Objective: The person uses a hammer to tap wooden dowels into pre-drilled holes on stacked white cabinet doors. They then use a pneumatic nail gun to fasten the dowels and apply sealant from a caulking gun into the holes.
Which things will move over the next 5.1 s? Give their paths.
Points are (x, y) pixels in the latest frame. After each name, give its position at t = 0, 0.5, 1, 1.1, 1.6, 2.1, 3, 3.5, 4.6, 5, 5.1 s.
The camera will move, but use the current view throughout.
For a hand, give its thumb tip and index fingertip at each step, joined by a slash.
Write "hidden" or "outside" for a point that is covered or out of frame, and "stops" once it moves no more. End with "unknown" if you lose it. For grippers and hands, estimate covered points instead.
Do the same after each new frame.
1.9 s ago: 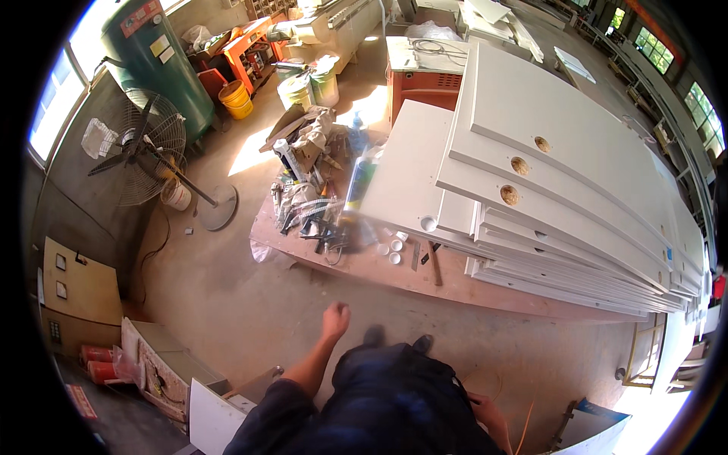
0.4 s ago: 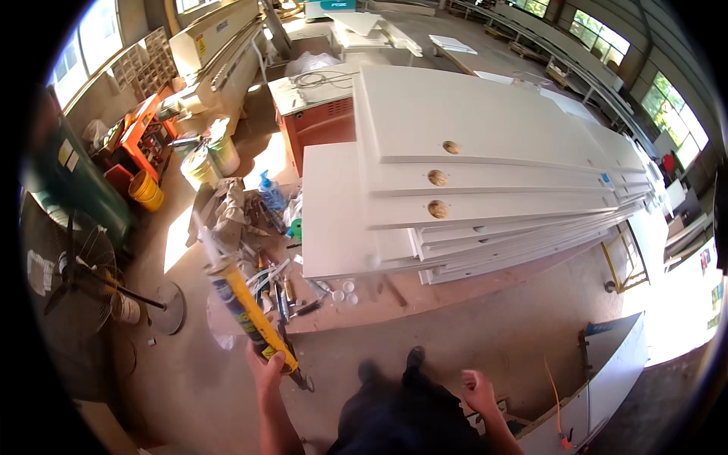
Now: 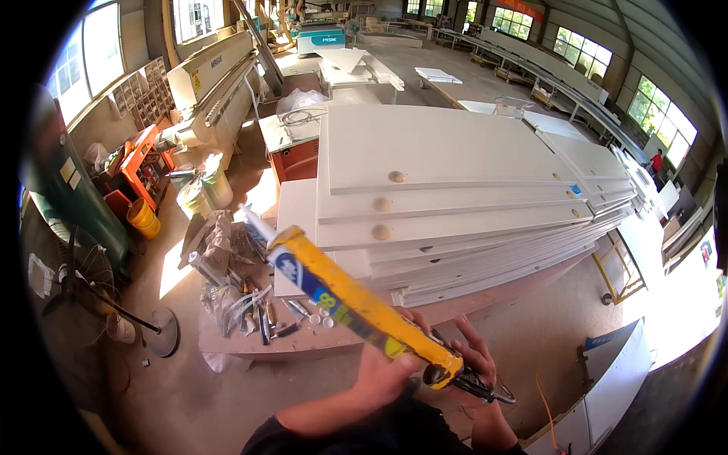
yellow caulking gun with blue sealant tube: (364, 312) (535, 234) (513, 171) (515, 167) (508, 136) (523, 181) (510, 168) (511, 196) (606, 259) (633, 213) (628, 197)
left hand: (411, 360)/(406, 321) (494, 206)/(508, 206) (456, 165)/(481, 165) (457, 162)/(483, 162) (445, 148)/(474, 146) (455, 181)/(485, 174) (440, 181)/(473, 174) (447, 207)/(479, 202) (574, 239)/(587, 243) (610, 201)/(617, 207) (604, 186)/(610, 192)
right hand: (430, 382)/(452, 337) (590, 308)/(569, 286) (581, 199)/(578, 207) (586, 191)/(584, 201) (634, 95)/(582, 141) (623, 210)/(626, 180) (659, 139)/(621, 152) (608, 208)/(615, 193) (672, 297)/(675, 295) (664, 253)/(664, 249) (657, 233)/(657, 228)

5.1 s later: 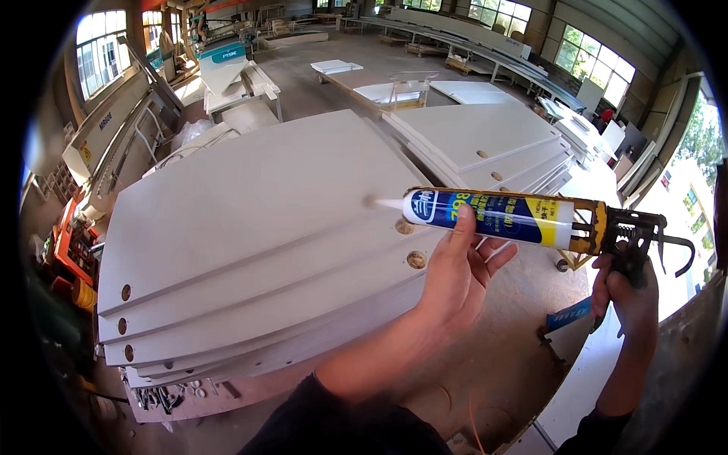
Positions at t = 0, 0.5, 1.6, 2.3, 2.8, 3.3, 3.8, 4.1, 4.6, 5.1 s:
yellow caulking gun with blue sealant tube: (527, 218) (504, 174) (542, 209) (569, 257) (565, 260) (594, 254) (581, 187) (571, 176) stops
left hand: (458, 209)/(484, 211) (437, 186)/(469, 179) (479, 215)/(510, 209) (505, 258)/(532, 252) (496, 263)/(528, 257) (543, 241)/(564, 235) (556, 187)/(564, 189) (551, 180)/(557, 180) (547, 174)/(559, 174) (545, 179)/(558, 171)
right hand: (602, 278)/(602, 255) (624, 173)/(603, 160) (654, 201)/(650, 185) (666, 238)/(663, 221) (678, 231)/(672, 214) (692, 252)/(685, 235) (634, 197)/(631, 191) (621, 169)/(618, 168) (655, 150)/(653, 139) (628, 144)/(622, 137)

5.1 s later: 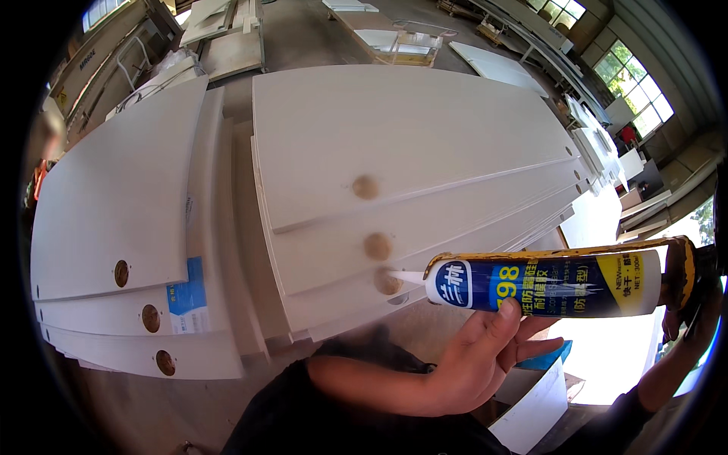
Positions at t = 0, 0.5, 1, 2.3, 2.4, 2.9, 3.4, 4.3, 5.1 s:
yellow caulking gun with blue sealant tube: (578, 283) (591, 235) (574, 238) (572, 182) (559, 167) (630, 215) (630, 207) (635, 204) (628, 206)
left hand: (494, 304)/(539, 290) (528, 258)/(555, 246) (512, 260)/(547, 250) (494, 194)/(530, 186) (470, 191)/(509, 176) (613, 199)/(615, 202) (617, 198)/(620, 204) (625, 196)/(626, 201) (618, 203)/(619, 206)
right hand: (685, 266)/(682, 240) (678, 235)/(672, 216) (685, 228)/(680, 213) unknown

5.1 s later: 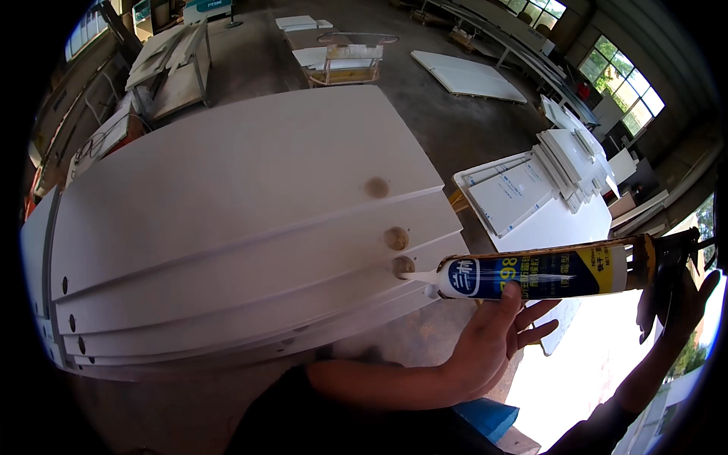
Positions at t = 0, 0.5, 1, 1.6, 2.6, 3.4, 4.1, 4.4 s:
yellow caulking gun with blue sealant tube: (566, 271) (564, 207) (544, 192) (570, 199) outside (136, 447) (65, 362) (62, 344)
left hand: (513, 286)/(530, 282) (504, 206)/(525, 210) (485, 193)/(510, 201) (604, 210)/(579, 173) outside (141, 449)/(140, 448) unknown
right hand: (688, 275)/(665, 254) (659, 265)/(649, 235) (643, 237)/(643, 211) (509, 201)/(491, 184) (271, 427)/(246, 416) (129, 429)/(125, 418) (86, 398)/(89, 390) unknown

